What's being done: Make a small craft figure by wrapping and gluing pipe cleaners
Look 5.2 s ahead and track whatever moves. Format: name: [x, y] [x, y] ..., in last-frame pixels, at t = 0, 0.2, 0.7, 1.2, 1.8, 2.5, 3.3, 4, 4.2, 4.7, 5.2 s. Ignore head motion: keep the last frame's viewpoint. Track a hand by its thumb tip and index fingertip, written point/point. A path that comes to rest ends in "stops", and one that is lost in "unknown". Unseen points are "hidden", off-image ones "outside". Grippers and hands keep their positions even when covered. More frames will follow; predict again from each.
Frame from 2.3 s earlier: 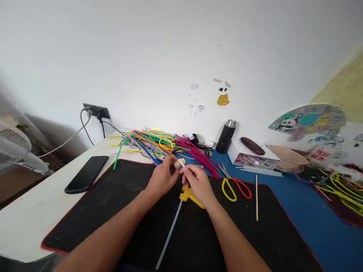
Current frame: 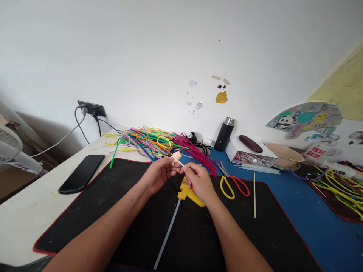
cream pipe cleaner figure: [177, 157] [178, 159] [184, 169] [185, 171] [183, 166] [184, 165] [182, 166] stops
left hand: [175, 159]/[176, 162] [177, 159]/[177, 162] [183, 169]/[182, 169] [186, 173]/[186, 169] [183, 165]/[179, 169] [183, 166]/[183, 164] [186, 166]/[186, 164] [186, 170]/[187, 163] [185, 169]/[186, 164] [185, 168]/[186, 162] [185, 170]/[186, 165]
right hand: [184, 167]/[182, 174] [183, 169]/[181, 174] [182, 169]/[182, 175] [185, 173]/[182, 169] [188, 161]/[185, 157] [186, 162]/[184, 165] [184, 162]/[182, 167] [185, 161]/[183, 168] [184, 162]/[183, 169] [186, 161]/[185, 170] [184, 161]/[184, 172]

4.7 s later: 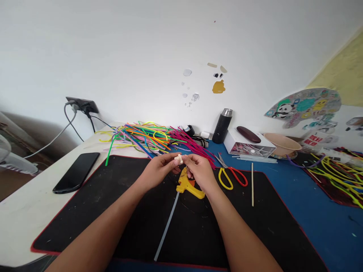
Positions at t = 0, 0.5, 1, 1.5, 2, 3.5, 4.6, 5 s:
left hand: [182, 161]/[183, 156] [181, 163]/[183, 159] [178, 156]/[183, 160] [185, 168]/[184, 164] [178, 169]/[176, 170] [182, 162]/[184, 151] [184, 163]/[186, 156] [182, 162]/[185, 155]
right hand: [182, 155]/[182, 163] [180, 155]/[181, 166] [178, 157]/[182, 166] [177, 158]/[182, 169] [175, 159]/[180, 172] [182, 158]/[183, 163] stops

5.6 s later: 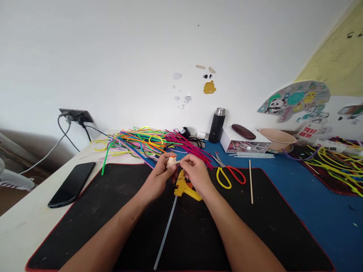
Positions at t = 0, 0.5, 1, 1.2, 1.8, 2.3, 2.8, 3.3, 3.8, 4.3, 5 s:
cream pipe cleaner figure: [171, 162] [168, 169] [164, 172] [163, 172] [163, 170] [161, 170] [162, 170] [163, 170] [164, 171] [163, 170] [166, 169]
left hand: [179, 164]/[177, 158] [175, 161]/[174, 165] [171, 154]/[166, 169] [171, 155]/[164, 169] [165, 151]/[164, 165] [162, 150]/[161, 165] [162, 150]/[161, 165] [163, 151]/[163, 165] [163, 152]/[164, 166] [159, 150]/[162, 167] [161, 153]/[166, 164]
right hand: [180, 162]/[182, 165] [178, 165]/[180, 170] [176, 168]/[178, 172] [176, 169]/[178, 173] [174, 169]/[178, 172] [173, 171]/[176, 174] [172, 171]/[175, 173] [172, 168]/[175, 171] [171, 170]/[174, 173] [165, 171]/[170, 178] [163, 175]/[164, 168]

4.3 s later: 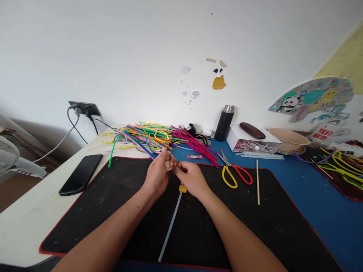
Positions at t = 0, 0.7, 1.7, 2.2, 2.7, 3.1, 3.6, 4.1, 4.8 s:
cream pipe cleaner figure: [168, 165] [172, 164] [178, 155] [181, 154] [181, 154] stops
left hand: [166, 145]/[168, 162] [168, 149]/[172, 159] [179, 157]/[178, 163] [176, 154]/[178, 155] [176, 157]/[176, 155] [177, 158]/[174, 156] [175, 157]/[170, 160] [179, 160]/[177, 154] [181, 159]/[182, 155]
right hand: [170, 167]/[175, 174] [169, 170]/[170, 164] [176, 159]/[175, 163] [181, 156]/[180, 165] [181, 156]/[180, 166] [181, 158]/[177, 164] [179, 160]/[178, 167] [178, 161]/[175, 165] [177, 159]/[173, 159]

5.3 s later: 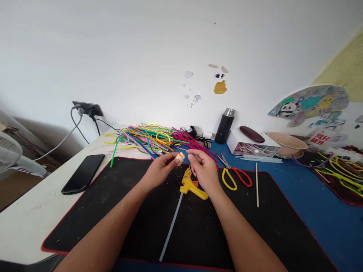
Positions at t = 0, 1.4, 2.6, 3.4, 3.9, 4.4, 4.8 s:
left hand: [183, 160]/[185, 157] [184, 163]/[183, 158] [183, 161]/[179, 159] stops
right hand: [188, 154]/[186, 153] [182, 159]/[182, 161] [183, 162]/[179, 159] [182, 163]/[178, 159] [181, 164]/[176, 156] [185, 159]/[183, 159] [185, 159]/[184, 159]

